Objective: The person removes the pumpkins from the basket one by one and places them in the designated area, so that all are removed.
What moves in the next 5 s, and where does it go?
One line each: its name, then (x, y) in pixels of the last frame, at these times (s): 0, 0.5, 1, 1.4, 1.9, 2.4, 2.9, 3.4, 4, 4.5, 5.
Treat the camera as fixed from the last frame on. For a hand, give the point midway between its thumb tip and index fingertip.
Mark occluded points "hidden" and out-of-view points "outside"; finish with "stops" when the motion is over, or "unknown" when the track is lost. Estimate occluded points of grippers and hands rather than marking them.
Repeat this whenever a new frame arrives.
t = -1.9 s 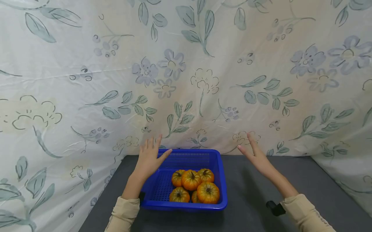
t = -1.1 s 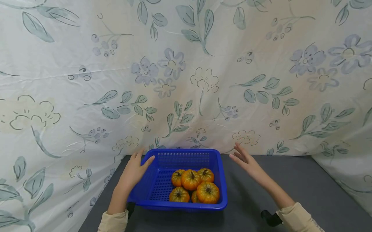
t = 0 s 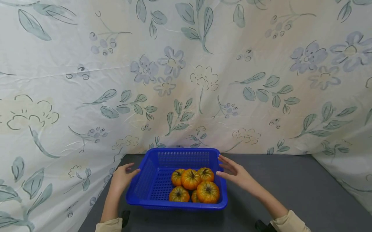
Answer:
small orange pumpkin: (208, 192) (208, 192) (208, 192) (208, 192) (208, 192) (207, 191) (205, 189) (207, 179) (217, 167) (224, 161) (229, 160)
left hand: (136, 168) (136, 172) (137, 174) stops
right hand: (220, 164) (215, 172) (210, 179) (207, 182) (205, 188) (205, 190) (202, 186) (207, 176) (218, 164) (227, 158) (231, 157)

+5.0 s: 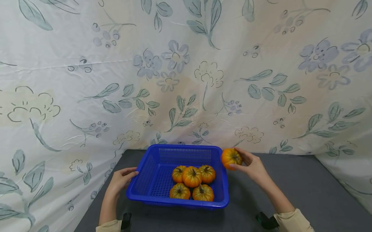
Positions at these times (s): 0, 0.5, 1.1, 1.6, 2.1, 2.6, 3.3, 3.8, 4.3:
small orange pumpkin: (231, 159) (237, 159) (239, 165) (240, 169) stops
right hand: (234, 156) (239, 157) (240, 162) (241, 167) (242, 169) (242, 170) (239, 160) (228, 155) (215, 159)

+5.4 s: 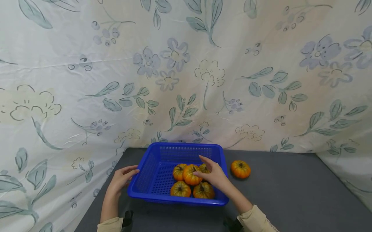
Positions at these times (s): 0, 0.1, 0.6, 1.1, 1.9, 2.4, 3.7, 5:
small orange pumpkin: (192, 175) (192, 175) (192, 175) (193, 174) (192, 174) (192, 174) (198, 162) (239, 153)
right hand: (198, 164) (196, 165) (195, 169) (195, 173) (195, 173) (195, 174) (203, 162) (245, 153)

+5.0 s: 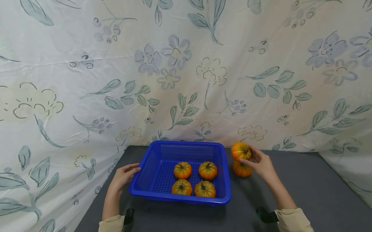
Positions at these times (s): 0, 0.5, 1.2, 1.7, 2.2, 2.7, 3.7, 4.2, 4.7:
small orange pumpkin: (241, 152) (256, 157) (263, 166) stops
right hand: (247, 152) (261, 157) (270, 167) (271, 168) (270, 168) (269, 165) (240, 154) (224, 157) (210, 161)

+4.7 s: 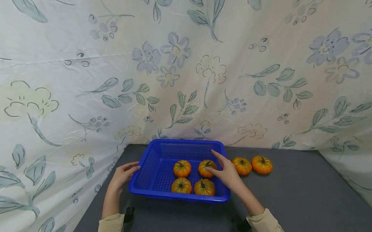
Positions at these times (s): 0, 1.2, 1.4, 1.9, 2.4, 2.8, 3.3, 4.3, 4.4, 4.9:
small orange pumpkin: (181, 187) (181, 187) (181, 187) (181, 187) (180, 188) (180, 188) (180, 187) (181, 180) (182, 178) (195, 166)
right hand: (210, 160) (184, 179) (182, 183) (180, 185) (179, 185) (181, 185) (181, 187) (182, 177) (184, 175) (197, 164)

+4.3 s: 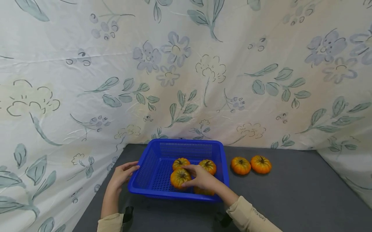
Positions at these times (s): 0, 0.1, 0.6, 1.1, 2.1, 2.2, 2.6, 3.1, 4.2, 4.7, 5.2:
small orange pumpkin: (181, 179) (182, 176) (195, 164) (212, 154) (252, 147) (255, 147) (268, 150) (279, 159) (282, 166) stops
right hand: (182, 176) (184, 174) (198, 162) (216, 152) (257, 145) (261, 145) (274, 149) (288, 157) (290, 163) (290, 163) (287, 156)

